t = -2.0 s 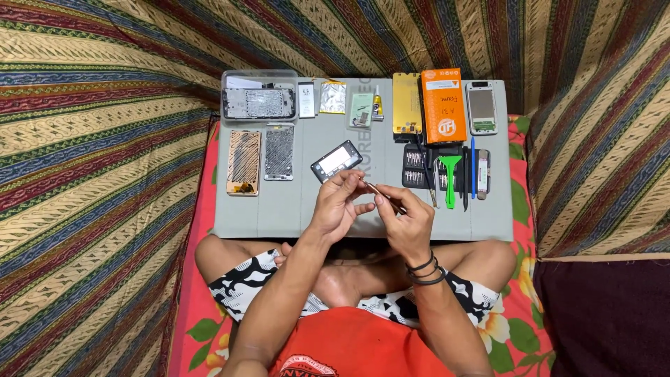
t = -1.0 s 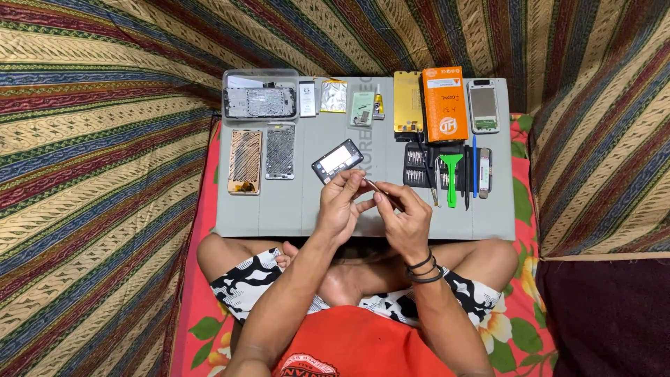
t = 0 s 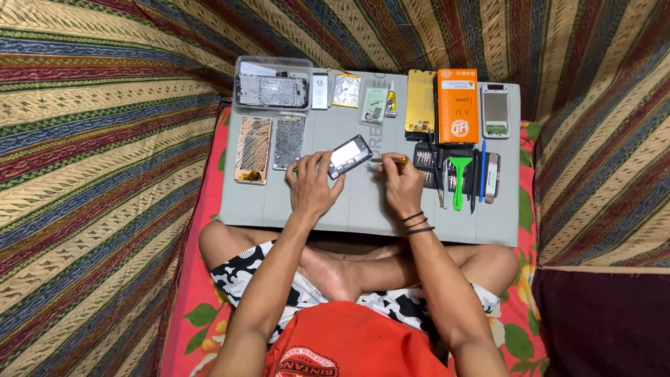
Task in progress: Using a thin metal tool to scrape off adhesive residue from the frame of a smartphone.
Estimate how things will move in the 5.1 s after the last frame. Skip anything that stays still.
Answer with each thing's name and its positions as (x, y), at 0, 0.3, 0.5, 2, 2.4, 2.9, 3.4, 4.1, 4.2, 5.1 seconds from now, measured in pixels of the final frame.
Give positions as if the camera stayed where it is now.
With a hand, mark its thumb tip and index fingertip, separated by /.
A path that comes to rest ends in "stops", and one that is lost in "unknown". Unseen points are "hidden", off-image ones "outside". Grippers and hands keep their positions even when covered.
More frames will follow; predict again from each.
thin gold-handled metal tool: (389, 160) (382, 154) (382, 154) (368, 148) hidden hidden hidden hidden hidden hidden
right hand: (387, 157)/(383, 156) (376, 151)/(374, 154) (376, 151)/(373, 153) (371, 149)/(377, 143) (366, 157)/(372, 142) (373, 155)/(375, 145) (372, 154)/(374, 147) (376, 154)/(374, 148) (375, 156)/(371, 149) (375, 150)/(373, 155)

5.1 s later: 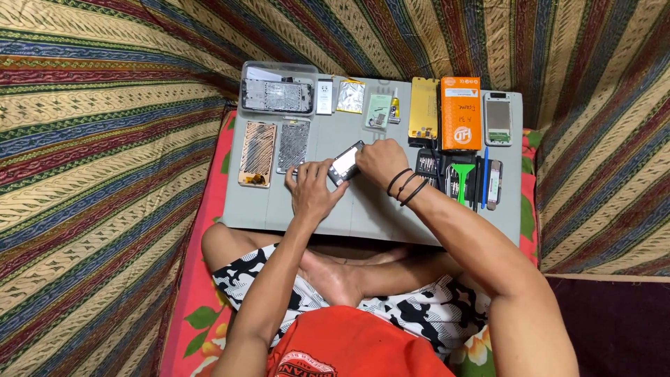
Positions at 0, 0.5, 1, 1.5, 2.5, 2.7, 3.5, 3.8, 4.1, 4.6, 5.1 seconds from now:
thin gold-handled metal tool: hidden hidden (400, 176) (397, 182) (390, 187) (391, 188) (393, 186) (394, 188) (393, 187) (394, 188) (399, 167)
left hand: (346, 182)/(332, 161) (346, 182)/(331, 160) (356, 190)/(335, 171) (353, 186)/(336, 172) (370, 175)/(373, 165) (369, 172)/(372, 166) (367, 174)/(370, 172) (367, 175)/(371, 175) (369, 175)/(372, 175) (369, 177)/(371, 174) (338, 176)/(334, 168)
right hand: (373, 156)/(372, 161) (372, 158)/(373, 163) (398, 181)/(401, 174) (398, 185)/(399, 183) (390, 190)/(386, 182) (389, 189)/(386, 181) (387, 186)/(384, 179) (388, 189)/(386, 181) (389, 189)/(386, 181) (388, 190)/(385, 182) (392, 171)/(393, 160)

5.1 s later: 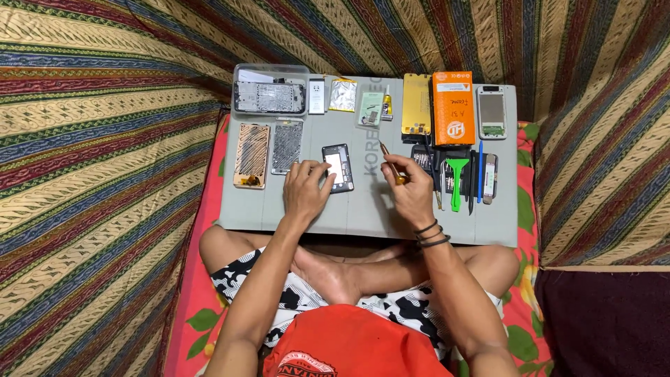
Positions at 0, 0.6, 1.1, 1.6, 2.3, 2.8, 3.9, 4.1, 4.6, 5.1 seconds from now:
thin gold-handled metal tool: (393, 164) (364, 166) (360, 167) (351, 167) (351, 165) (351, 164) (354, 164) stops
left hand: (332, 175)/(328, 167) (345, 190)/(336, 177) stops
right hand: (386, 168)/(386, 157) (363, 164)/(359, 165) (357, 167)/(354, 168) (352, 166)/(346, 146) (350, 166)/(346, 146) (352, 167)/(351, 147) (353, 166)/(358, 152) stops

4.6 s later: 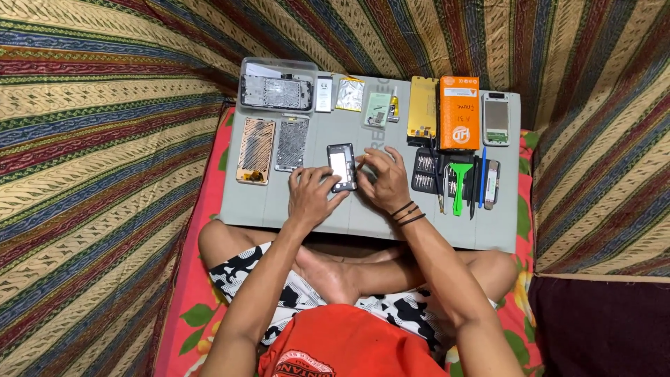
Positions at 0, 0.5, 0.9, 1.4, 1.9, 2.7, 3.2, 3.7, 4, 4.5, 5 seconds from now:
thin gold-handled metal tool: (359, 167) (362, 169) (359, 165) (360, 169) (360, 163) (357, 169) (356, 162) (357, 167) (358, 166) (362, 167) (393, 178)
right hand: (358, 168)/(365, 156) (358, 167)/(368, 158) (353, 170)/(361, 158) (357, 169)/(364, 158) (359, 169)/(366, 159) (358, 169)/(365, 162) (358, 169)/(362, 158) (357, 172)/(361, 160) (356, 172)/(360, 163) (356, 169)/(359, 166) (388, 184)/(387, 176)

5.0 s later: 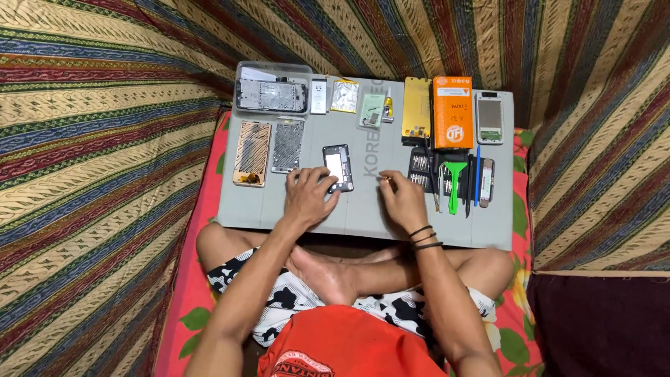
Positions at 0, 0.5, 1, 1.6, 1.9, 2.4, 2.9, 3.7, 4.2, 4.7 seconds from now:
black smartphone frame: (337, 169) (341, 174) (358, 165) (391, 188) (384, 171) (386, 172) (373, 187) (370, 198) stops
thin gold-handled metal tool: (387, 178) (397, 181) (394, 187) (409, 191) (419, 193) (419, 199) (406, 198) (434, 183) (395, 194) (395, 195)
left hand: (338, 192)/(336, 181) (329, 173)/(346, 162) (362, 183)/(345, 155) (374, 188)/(379, 175) (363, 177)/(367, 165) (368, 176)/(370, 162) (365, 168)/(367, 157) (354, 173)/(378, 149) (356, 176)/(377, 151) (357, 178)/(380, 156)
right hand: (382, 184)/(381, 176) (391, 186)/(389, 179) (399, 180)/(390, 175) (418, 173)/(409, 167) (406, 194)/(401, 185) (404, 203)/(401, 192) (407, 206)/(390, 190) (437, 196)/(435, 168) (395, 199)/(394, 186) (400, 199)/(394, 188)

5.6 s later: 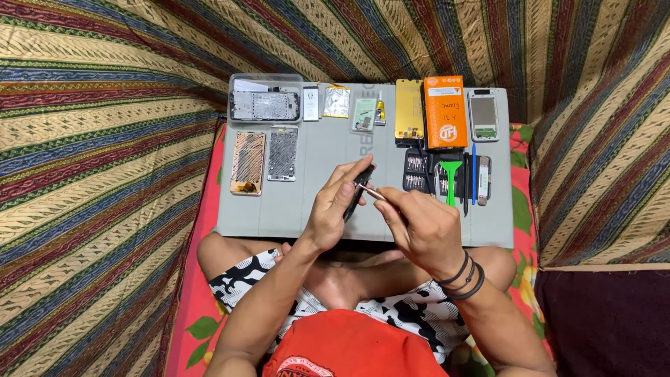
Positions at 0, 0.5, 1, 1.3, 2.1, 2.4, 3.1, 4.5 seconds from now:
black smartphone frame: (358, 192) (353, 197) (355, 193) (357, 193) (345, 197) (348, 197) (354, 190) (341, 185)
thin gold-handled metal tool: (379, 196) (391, 181) (391, 181) (392, 184) (382, 197) (382, 196) (384, 195) (378, 207)
left hand: (349, 181)/(369, 157) (329, 172)/(360, 161) (341, 183)/(363, 166) (345, 193)/(364, 169) (315, 168)/(358, 170) (325, 175)/(356, 164) (340, 186)/(358, 162) (314, 167)/(342, 147)
right hand: (382, 200)/(379, 190) (394, 184)/(391, 176) (394, 181)/(391, 175) (392, 188)/(389, 179) (386, 199)/(382, 193) (385, 197)/(381, 193) (383, 196)/(382, 190) (378, 204)/(379, 201)

